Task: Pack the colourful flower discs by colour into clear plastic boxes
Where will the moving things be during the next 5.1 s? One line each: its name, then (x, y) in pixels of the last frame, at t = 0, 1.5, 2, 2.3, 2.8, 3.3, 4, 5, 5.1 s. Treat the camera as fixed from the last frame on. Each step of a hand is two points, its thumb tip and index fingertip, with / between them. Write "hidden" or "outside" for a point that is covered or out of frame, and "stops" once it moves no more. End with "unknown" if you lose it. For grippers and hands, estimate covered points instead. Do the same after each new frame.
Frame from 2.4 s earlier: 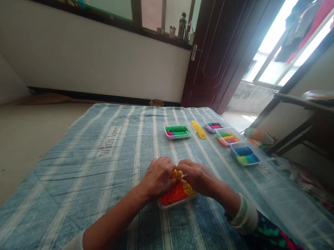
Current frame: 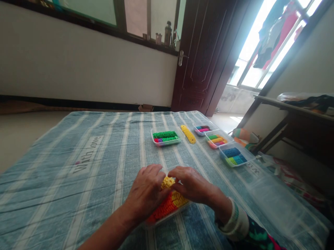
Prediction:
bunch of yellow flower discs: (193, 141) (192, 141) (193, 140) (194, 140) (176, 183) (172, 184) (175, 183) (176, 185) (176, 186)
left hand: (170, 187)/(165, 183) (152, 166)/(151, 170) (151, 167)/(151, 170) (151, 168)/(151, 170) (152, 169)/(152, 171) (152, 168)/(152, 171) (152, 168)/(152, 171) (171, 184)/(172, 181) (172, 183)/(172, 181)
right hand: (174, 184)/(169, 182) (195, 142)/(191, 137) (195, 142)/(192, 137) (194, 142)/(193, 140) (184, 178)/(179, 186) (179, 181)/(174, 188) (180, 182)/(175, 183) (179, 181)/(173, 183) (178, 181)/(172, 184)

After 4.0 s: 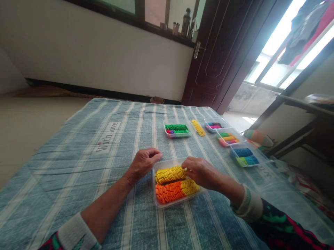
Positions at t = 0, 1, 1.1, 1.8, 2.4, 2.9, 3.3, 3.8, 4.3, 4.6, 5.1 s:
bunch of yellow flower discs: hidden hidden hidden (201, 132) (201, 131) (195, 163) (184, 171) (185, 169) stops
left hand: (164, 155)/(163, 158) (180, 172)/(181, 169) (181, 171)/(181, 170) (181, 174)/(179, 172) (181, 173)/(179, 174) (182, 174)/(180, 172) (184, 172)/(180, 172) (182, 172)/(180, 173) (182, 173)/(180, 171) (184, 174)/(182, 170) (188, 172)/(182, 169)
right hand: (189, 171)/(184, 172) (188, 170)/(181, 172) (187, 171)/(181, 172) (202, 134)/(199, 126) (203, 134)/(200, 130) (198, 161)/(197, 163) (189, 170)/(186, 175) (191, 169)/(188, 173) stops

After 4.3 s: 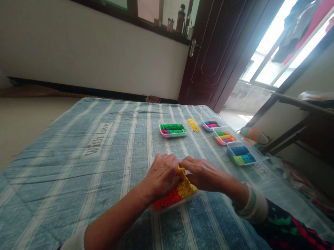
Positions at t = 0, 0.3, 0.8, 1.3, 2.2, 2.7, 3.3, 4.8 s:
bunch of yellow flower discs: hidden hidden hidden hidden (196, 129) (194, 127) (197, 132) (187, 169)
left hand: (178, 175)/(177, 173) (180, 176)/(178, 172) (184, 174)/(178, 171) (183, 175)/(181, 170) (185, 175)/(182, 177) (185, 173)/(182, 177) (187, 173)/(183, 178) (184, 172)/(183, 168)
right hand: (188, 173)/(184, 174) (187, 173)/(184, 173) (186, 171)/(186, 174) (191, 164)/(192, 170) (199, 130)/(195, 125) (194, 129)/(192, 125) (198, 134)/(197, 131) (193, 173)/(194, 172)

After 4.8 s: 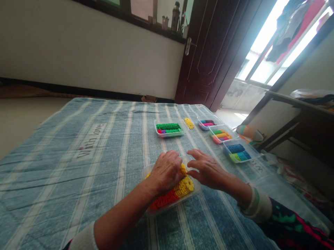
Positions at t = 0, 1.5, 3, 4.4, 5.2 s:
bunch of yellow flower discs: (183, 169) (182, 168) (187, 174) (187, 174) hidden
left hand: (180, 172)/(179, 168) (181, 173)/(180, 168) (150, 194)/(143, 159) (153, 194)/(145, 161) (159, 201)/(150, 162)
right hand: (189, 172)/(190, 171) (187, 172)/(184, 170) (191, 173)/(189, 160) (198, 175)/(195, 169) (151, 212)/(158, 201)

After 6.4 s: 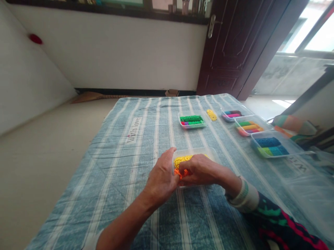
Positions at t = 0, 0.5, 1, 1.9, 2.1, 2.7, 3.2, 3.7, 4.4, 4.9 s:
left hand: (177, 173)/(176, 150) (178, 175)/(179, 174) (178, 178)/(180, 178) (176, 175)/(179, 168) (177, 175)/(183, 169) (178, 176)/(183, 169) (179, 174)/(183, 170) (180, 175)/(184, 171) (181, 176)/(184, 173) (179, 174)/(183, 170)
right hand: (180, 183)/(184, 178) (182, 182)/(186, 178) (182, 181)/(184, 177) (193, 170)/(188, 167) (194, 167)/(187, 166) (202, 175)/(194, 172) (213, 169)/(205, 168) (213, 171)/(207, 171) (210, 175)/(207, 174) (207, 174)/(201, 172)

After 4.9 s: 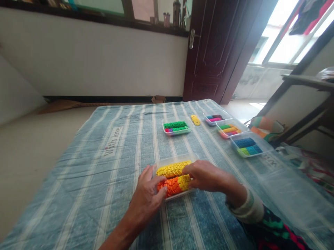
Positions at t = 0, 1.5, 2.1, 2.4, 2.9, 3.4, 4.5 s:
bunch of yellow flower discs: hidden (196, 121) (196, 121) (196, 121) (193, 121) (194, 120) (192, 173)
left hand: (163, 186)/(168, 181) (199, 212)/(200, 192) (192, 193)/(195, 188) (193, 186)/(193, 185) (192, 185)/(191, 186) (191, 185)/(191, 186) (191, 187)/(197, 187)
right hand: (192, 183)/(186, 181) (193, 176)/(189, 177) (203, 137)/(201, 134) (200, 124)/(196, 120) (196, 122)/(193, 118) (197, 123)/(195, 119) (200, 169)/(191, 175)

